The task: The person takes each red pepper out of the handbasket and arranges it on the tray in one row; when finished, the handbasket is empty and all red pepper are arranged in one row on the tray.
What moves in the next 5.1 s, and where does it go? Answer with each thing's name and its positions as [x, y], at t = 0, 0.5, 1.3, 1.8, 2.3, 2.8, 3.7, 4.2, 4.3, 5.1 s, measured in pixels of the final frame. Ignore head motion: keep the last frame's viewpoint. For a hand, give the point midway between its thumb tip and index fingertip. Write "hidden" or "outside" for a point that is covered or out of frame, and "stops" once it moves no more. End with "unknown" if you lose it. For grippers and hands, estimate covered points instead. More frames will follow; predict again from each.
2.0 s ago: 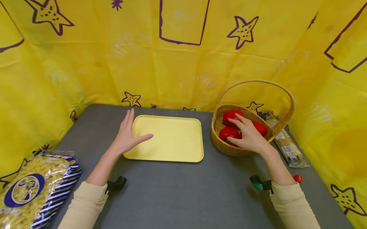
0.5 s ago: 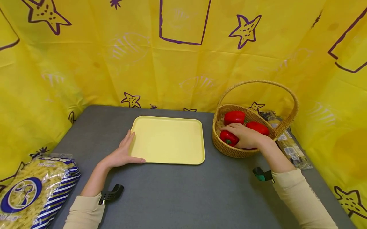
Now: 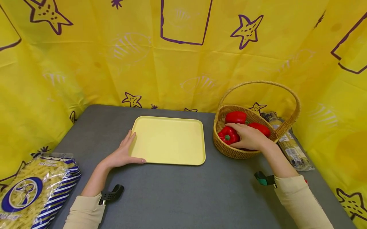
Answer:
red bell pepper: [228, 135] [230, 130] [227, 123] [216, 123] [203, 126] [191, 130] [174, 134] [165, 134] [164, 133] [149, 129]
right hand: [226, 136] [229, 130] [227, 121] [216, 121] [202, 124] [190, 129] [172, 132] [163, 132] [161, 131] [147, 127]

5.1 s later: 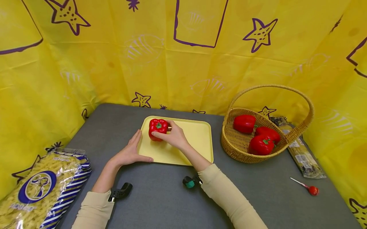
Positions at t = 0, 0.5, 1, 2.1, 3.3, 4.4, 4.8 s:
red bell pepper: [158, 129] [152, 129] stops
right hand: [156, 127] [149, 126] [147, 127] [161, 124] [211, 125] [256, 133] [258, 138]

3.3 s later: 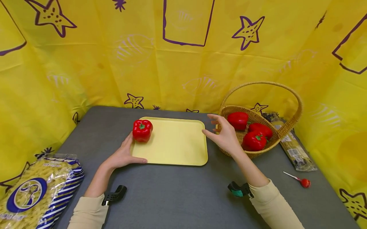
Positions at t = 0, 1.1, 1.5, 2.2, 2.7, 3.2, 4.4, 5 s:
red bell pepper: [255, 141] [255, 141] [253, 141] [252, 141] [251, 138] [245, 135] [216, 129] [198, 132]
right hand: [203, 124] [248, 130] [251, 135] [251, 138] [249, 135] [242, 131] [213, 126] [195, 130]

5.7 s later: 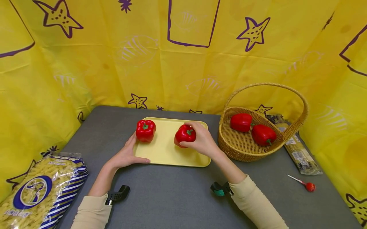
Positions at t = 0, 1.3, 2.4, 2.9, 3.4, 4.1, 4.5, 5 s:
red bell pepper: [185, 135] [166, 134] stops
right hand: [181, 134] [160, 132] [160, 130] [175, 127] [193, 126] [220, 125] [228, 124] [235, 124]

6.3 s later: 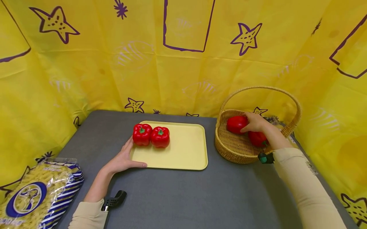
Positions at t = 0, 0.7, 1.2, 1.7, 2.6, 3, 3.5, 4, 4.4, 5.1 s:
red bell pepper: [237, 124] [237, 124] [236, 125] [235, 126] [231, 128] [229, 129] [219, 129] [205, 132] [198, 134] [188, 137]
right hand: [241, 122] [240, 124] [240, 123] [239, 123] [236, 125] [233, 125] [224, 126] [209, 128] [199, 131] [186, 134]

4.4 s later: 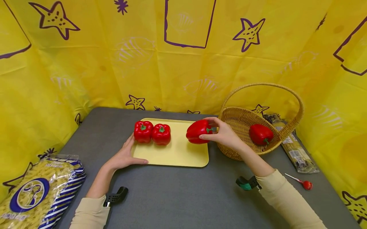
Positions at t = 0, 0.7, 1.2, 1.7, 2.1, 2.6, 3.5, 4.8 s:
red bell pepper: [199, 132] [190, 134] [184, 134] [180, 134] stops
right hand: [200, 128] [187, 131] [178, 131] [174, 131] [174, 131] [177, 131] [210, 130] [255, 134]

